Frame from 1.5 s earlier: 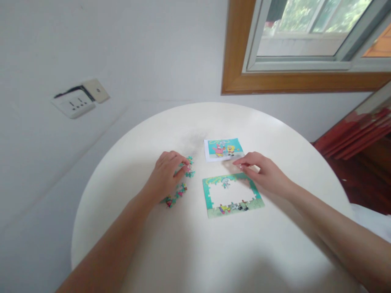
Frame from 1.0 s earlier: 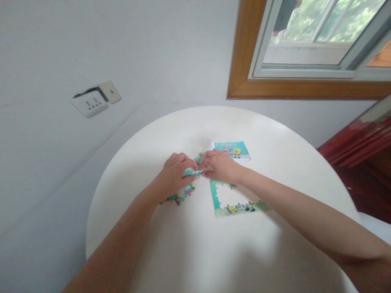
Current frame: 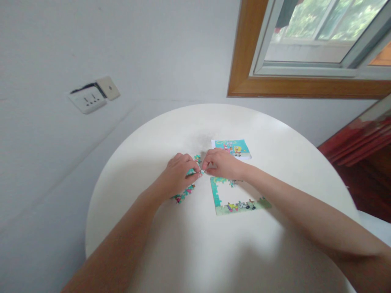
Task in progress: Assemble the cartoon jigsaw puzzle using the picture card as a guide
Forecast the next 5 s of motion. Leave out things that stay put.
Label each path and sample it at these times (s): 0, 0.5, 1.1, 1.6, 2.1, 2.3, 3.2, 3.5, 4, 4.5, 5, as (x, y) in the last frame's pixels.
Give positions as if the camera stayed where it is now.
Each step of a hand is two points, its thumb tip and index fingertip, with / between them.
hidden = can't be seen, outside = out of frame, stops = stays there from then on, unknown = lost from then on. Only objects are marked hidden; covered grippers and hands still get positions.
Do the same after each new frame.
teal and white jigsaw piece: (202, 172) (210, 162) (244, 181) (238, 183) stops
left hand: (198, 175)/(197, 174) (204, 165)/(204, 166) (222, 189)/(232, 182) (223, 193)/(234, 188) stops
right hand: (208, 171)/(204, 171) (212, 159)/(213, 166) (244, 176)/(245, 179) (239, 177)/(239, 178) (237, 178)/(239, 179) (240, 176)/(239, 176) (237, 186)/(236, 178) (240, 185)/(236, 180) (241, 185)/(236, 179) (241, 184)/(237, 178) (243, 180)/(240, 182)

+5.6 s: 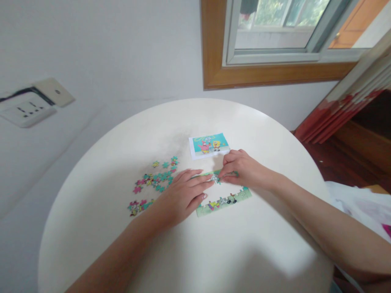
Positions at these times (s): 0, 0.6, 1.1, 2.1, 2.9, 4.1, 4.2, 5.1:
left hand: (204, 195)/(213, 185) (201, 188)/(211, 179) (146, 163)/(151, 161) (154, 167)/(159, 164) (154, 168)/(160, 165) (146, 184)/(151, 182) (148, 185)/(151, 182) (155, 188)/(156, 187)
right hand: (221, 180)/(219, 179) (227, 166)/(221, 166) (230, 161)/(225, 163) stops

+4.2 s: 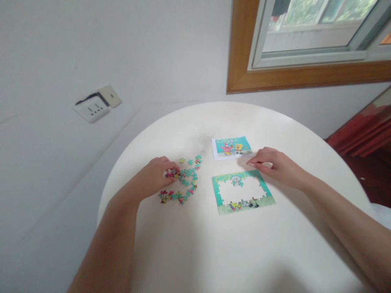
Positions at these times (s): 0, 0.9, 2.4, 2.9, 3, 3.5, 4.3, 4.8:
left hand: (175, 176)/(178, 175) (181, 180)/(182, 179) (181, 182)/(181, 184) (179, 181)/(184, 177) (180, 183)/(186, 179) (180, 184)/(183, 184) (177, 184)/(183, 183) (178, 180)/(181, 179)

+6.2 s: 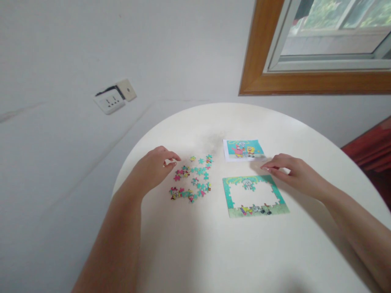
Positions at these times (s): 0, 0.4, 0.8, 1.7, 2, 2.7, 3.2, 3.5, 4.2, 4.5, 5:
teal and red jigsaw piece: (208, 165) (208, 165) (208, 165) (208, 165) (208, 165) (210, 162) (217, 155) (248, 164) (251, 184) (248, 188) (249, 190)
left hand: (175, 163)/(179, 162) (190, 164)/(196, 161) (205, 160)/(211, 159) (204, 162)/(204, 161) (200, 162)/(202, 159) (205, 165)/(207, 162) (214, 157)/(213, 159) (247, 169)/(243, 170) (235, 183)/(243, 183) (235, 187)/(243, 187) (235, 187)/(244, 188)
right hand: (270, 170)/(264, 171) (270, 169)/(264, 171) (272, 168)/(264, 170) (259, 170)/(251, 174) (218, 162)/(214, 160) (215, 162)/(209, 162) (226, 151)/(224, 159) (253, 159)/(251, 168) (252, 179)/(252, 182) stops

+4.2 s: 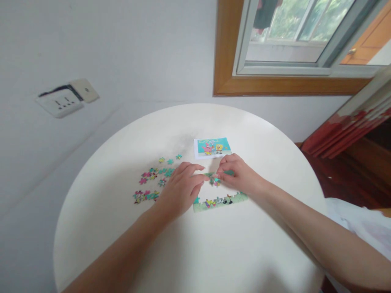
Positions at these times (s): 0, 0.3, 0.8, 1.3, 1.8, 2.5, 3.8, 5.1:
teal and red jigsaw piece: (216, 180) (215, 184) (215, 186) (215, 186) (215, 187) stops
left hand: (200, 181)/(208, 181) (201, 185)/(210, 184) (201, 185)/(210, 185) (201, 186)/(213, 183) (202, 186)/(212, 183) (200, 187)/(210, 189) (203, 189)/(214, 189) (139, 176)/(140, 177)
right hand: (216, 175)/(217, 179) (215, 179)/(216, 181) (216, 178)/(217, 180) (225, 188)/(217, 185) (226, 188)/(218, 188) (226, 186)/(220, 189) stops

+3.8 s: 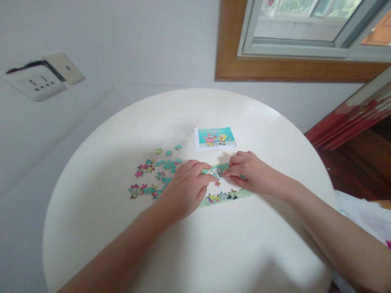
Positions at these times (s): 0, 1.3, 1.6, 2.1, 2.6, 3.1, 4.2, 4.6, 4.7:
left hand: (204, 183)/(216, 183) (133, 168)/(135, 169) (138, 173)/(140, 172) (170, 186)/(173, 179) (171, 183)/(175, 179) (142, 184)/(145, 181) (132, 175)/(137, 176) stops

